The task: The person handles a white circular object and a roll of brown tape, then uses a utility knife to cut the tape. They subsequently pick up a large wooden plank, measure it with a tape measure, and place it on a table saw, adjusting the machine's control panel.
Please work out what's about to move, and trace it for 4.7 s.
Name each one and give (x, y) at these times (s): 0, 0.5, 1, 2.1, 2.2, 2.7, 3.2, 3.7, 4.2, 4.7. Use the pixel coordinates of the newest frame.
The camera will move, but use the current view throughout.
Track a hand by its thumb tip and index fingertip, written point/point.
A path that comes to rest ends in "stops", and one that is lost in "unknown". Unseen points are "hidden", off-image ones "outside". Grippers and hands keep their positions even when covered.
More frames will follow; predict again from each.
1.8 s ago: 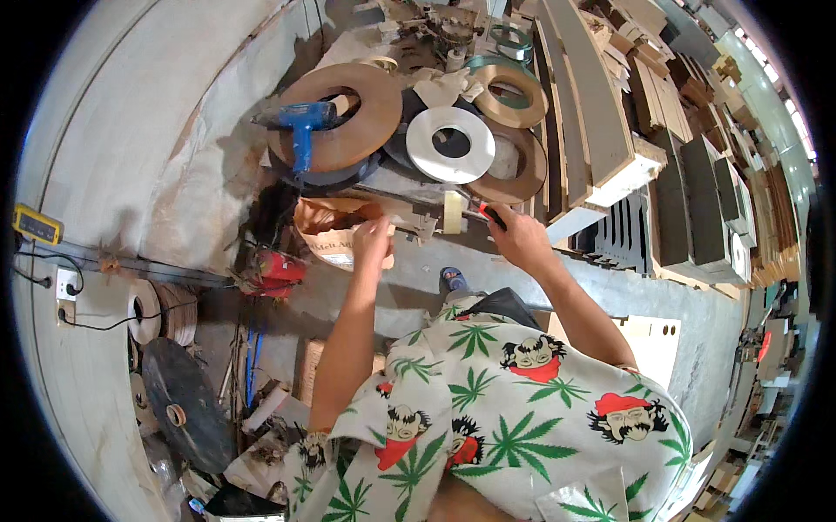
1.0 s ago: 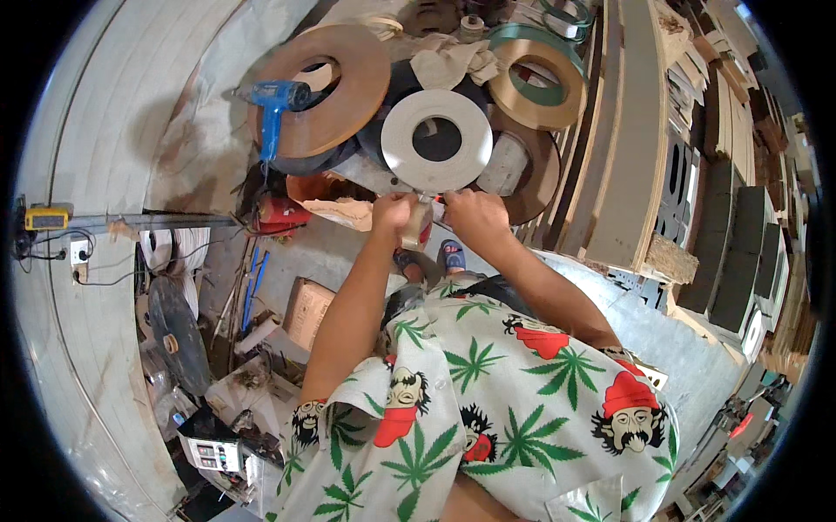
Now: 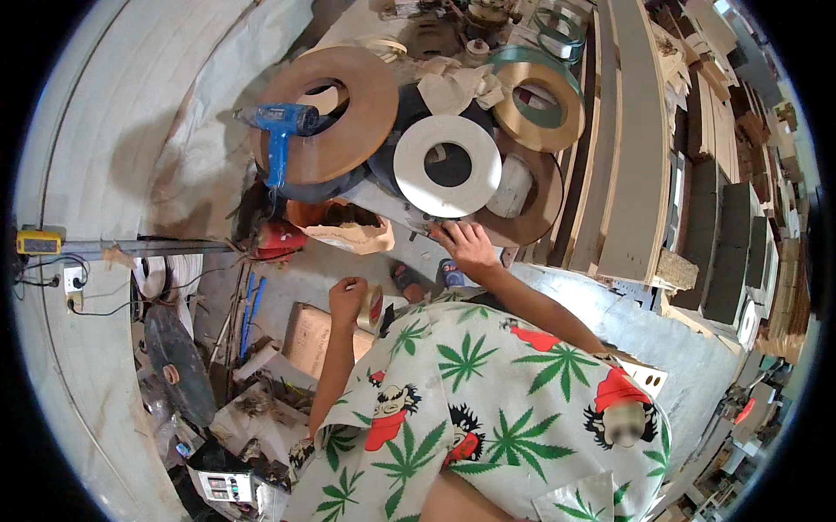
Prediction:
white edge-banding roll: (447, 164) (448, 164) (447, 152) (365, 17) stops
small roll of tan adhesive tape: (371, 308) (372, 301) (354, 290) hidden hidden (302, 318) (316, 256) (377, 252) (414, 265) (416, 263)
left hand: (362, 280)/(360, 280) (365, 277)/(364, 276) (341, 273)/(341, 271) (283, 301)/(283, 309) (287, 301)/(287, 308) (299, 306)/(298, 310) (319, 255)/(318, 252) (377, 247)/(375, 242) (414, 273)/(386, 232) (420, 267)/(393, 239)
right hand: (451, 244)/(439, 224) (437, 230)/(441, 196) (431, 207)/(424, 175) (349, 39)/(341, 33) (367, 36)/(356, 31) (390, 31)/(386, 26) (361, 203)/(358, 189) (388, 246)/(387, 222) (428, 253)/(424, 245) (431, 264)/(423, 244)

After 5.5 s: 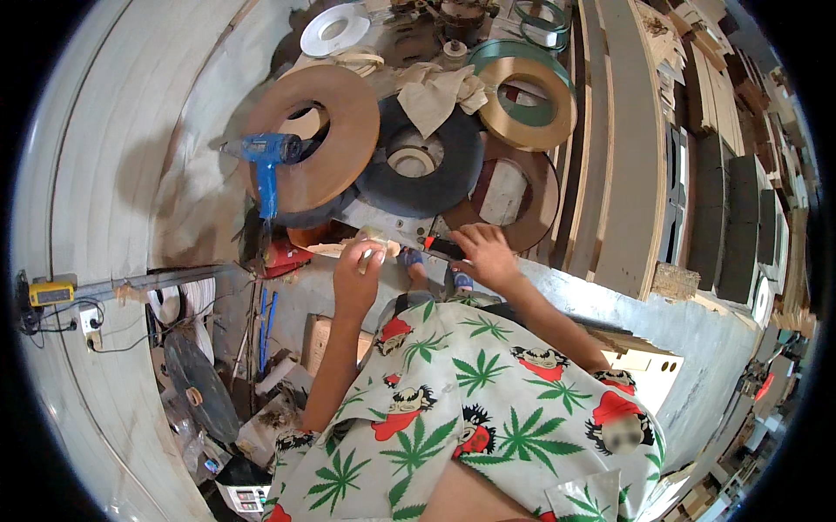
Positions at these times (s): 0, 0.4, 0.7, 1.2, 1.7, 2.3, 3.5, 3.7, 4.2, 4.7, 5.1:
small roll of tan adhesive tape: (371, 245) (413, 167) (425, 158) (408, 146) (408, 146) (408, 146) (408, 146) hidden hidden hidden hidden
black and orange utility knife: (443, 247) (462, 251) (495, 246) (487, 251) (509, 284) (378, 352) (240, 476) (224, 460) (181, 401) (216, 407) (216, 410)
brown edge-banding roll: (503, 193) (503, 193) (503, 193) (508, 203) (474, 252) (340, 350) (251, 457) (236, 467) (174, 425) (194, 395) (192, 400)
left hand: (380, 256)/(376, 248) (422, 198)/(429, 178) (436, 218)/(452, 167) (411, 207)/(437, 154) (389, 192)/(404, 158) (364, 348)/(337, 339) (268, 442)/(281, 444) (271, 448)/(268, 448) (242, 390)/(243, 386) (245, 388)/(247, 385) (267, 405)/(273, 401)
right hand: (458, 261)/(456, 233) (472, 263)/(473, 245) (487, 264)/(501, 234) (485, 271)/(495, 238) (497, 319)/(496, 283) (384, 383)/(377, 348) (235, 482)/(241, 470) (216, 468)/(226, 458) (175, 432)/(177, 418) (224, 407)/(214, 396) (224, 415)/(207, 399)

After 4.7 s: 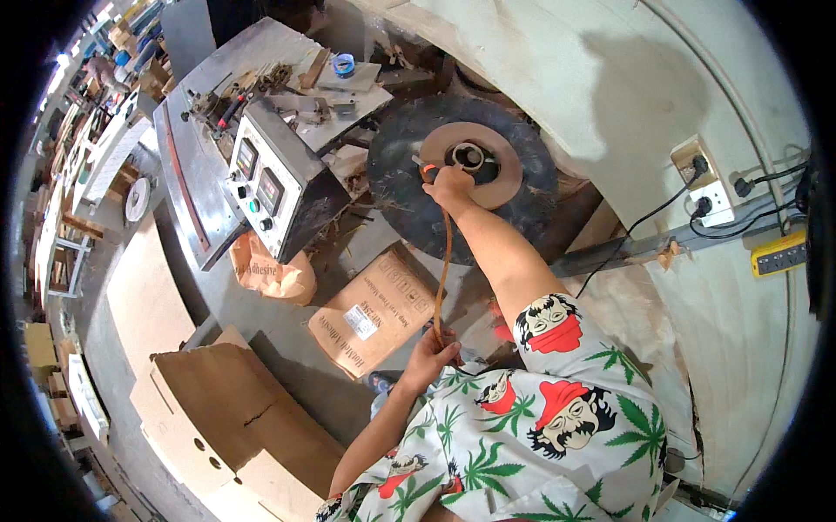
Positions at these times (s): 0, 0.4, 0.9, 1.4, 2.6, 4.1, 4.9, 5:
black and orange utility knife: (431, 174) (431, 186) (501, 310) (486, 351) (267, 127) (279, 119) stops
brown edge-banding roll: (470, 163) (471, 167) (471, 169) (460, 173) (489, 167) (475, 173) stops
large black turntable disc: (461, 176) (461, 176) (461, 176) (461, 176) (461, 176) (468, 198) (464, 171) (464, 171)
left hand: (457, 344)/(455, 336) (413, 338)/(410, 329) (376, 333)/(373, 320) (379, 318)/(373, 303) (352, 348)/(351, 335) (383, 257)/(365, 239) (407, 242)/(400, 242) (402, 242)/(395, 239)
right hand: (424, 188)/(446, 178) (418, 195)/(451, 176) (487, 310)/(499, 304) (477, 351)/(487, 338) (283, 140)/(275, 131) (548, 253)/(549, 258) (451, 289)/(446, 298) (430, 277)/(424, 286)

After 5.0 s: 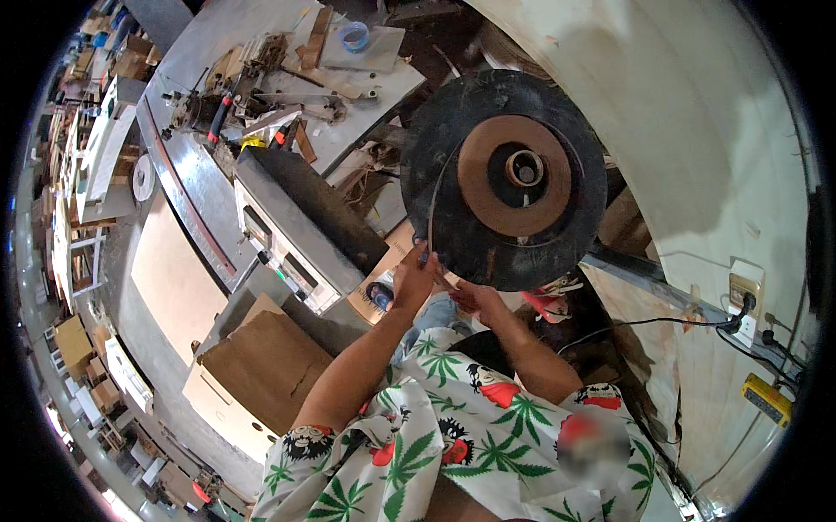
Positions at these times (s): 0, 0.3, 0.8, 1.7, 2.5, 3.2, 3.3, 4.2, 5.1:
brown edge-banding roll: (513, 175) (513, 173) (518, 175) (519, 173) (523, 182) (519, 182) (521, 182) (531, 173) (511, 164)
left hand: (434, 258)/(425, 247) (425, 261)/(421, 246) (431, 281)/(435, 272) (419, 249)/(406, 237) (432, 249)/(425, 246) (437, 257)/(428, 257) (438, 256)/(428, 258) (442, 248)/(433, 248) (348, 388)/(351, 387)
right hand: (460, 280)/(454, 286) (438, 263)/(432, 254) (453, 265)/(451, 261) (420, 185)/(417, 181) (384, 111)/(389, 108) (394, 118)/(387, 106) (403, 115)/(398, 101) (416, 106)/(418, 99) (444, 75)/(449, 65)

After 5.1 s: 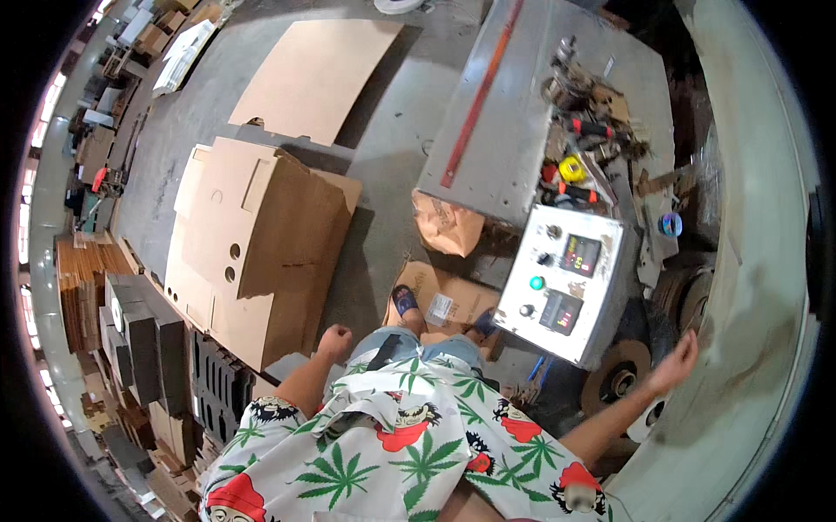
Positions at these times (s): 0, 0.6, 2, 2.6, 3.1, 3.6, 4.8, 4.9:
left hand: (350, 334)/(348, 333) (348, 241)/(350, 240) outside (655, 50)/(657, 59) (661, 183)/(658, 185) (622, 231)/(622, 238) (615, 219)/(614, 223) (613, 216)/(612, 219)
right hand: (689, 332)/(691, 327) (423, 178)/(433, 161) (453, 133)/(489, 144) (462, 117)/(478, 144) (558, 173)/(547, 176) (607, 183)/(597, 181) (590, 174)/(606, 172) (591, 177)/(605, 174)

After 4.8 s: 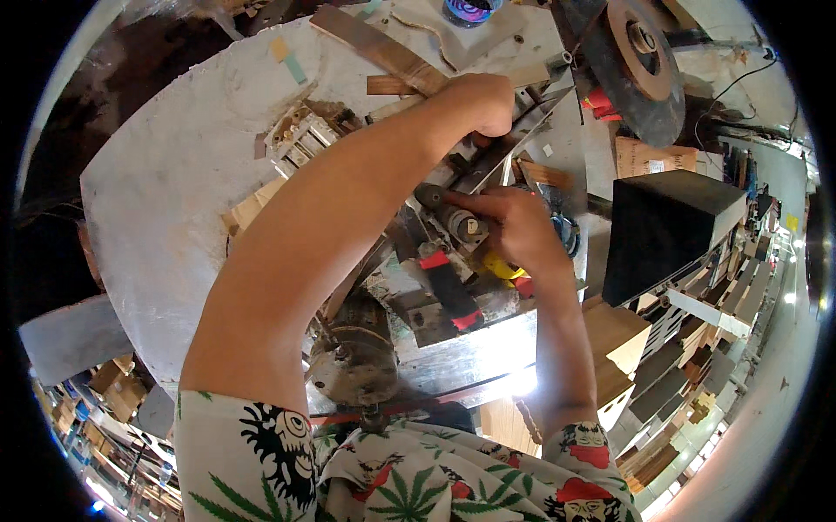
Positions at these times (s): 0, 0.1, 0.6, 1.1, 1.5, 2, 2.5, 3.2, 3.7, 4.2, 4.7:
left hand: (485, 121)/(483, 117) (481, 126)/(477, 123) (485, 137)/(473, 129) (200, 345)/(203, 306) (302, 422)/(299, 412) (304, 432)/(298, 421) (253, 400)/(266, 394) (249, 398)/(267, 391) (247, 396)/(259, 384) (267, 401)/(278, 387) (347, 404)/(343, 394)
right hand: (482, 226)/(453, 195) (486, 222)/(459, 196) (544, 242)/(525, 224) (584, 344)/(571, 339) (400, 453)/(376, 456) (348, 450)/(337, 437) (511, 388)/(520, 369) (657, 275)/(679, 263) (674, 245)/(688, 228) (669, 215)/(685, 204) (339, 483)/(311, 478)

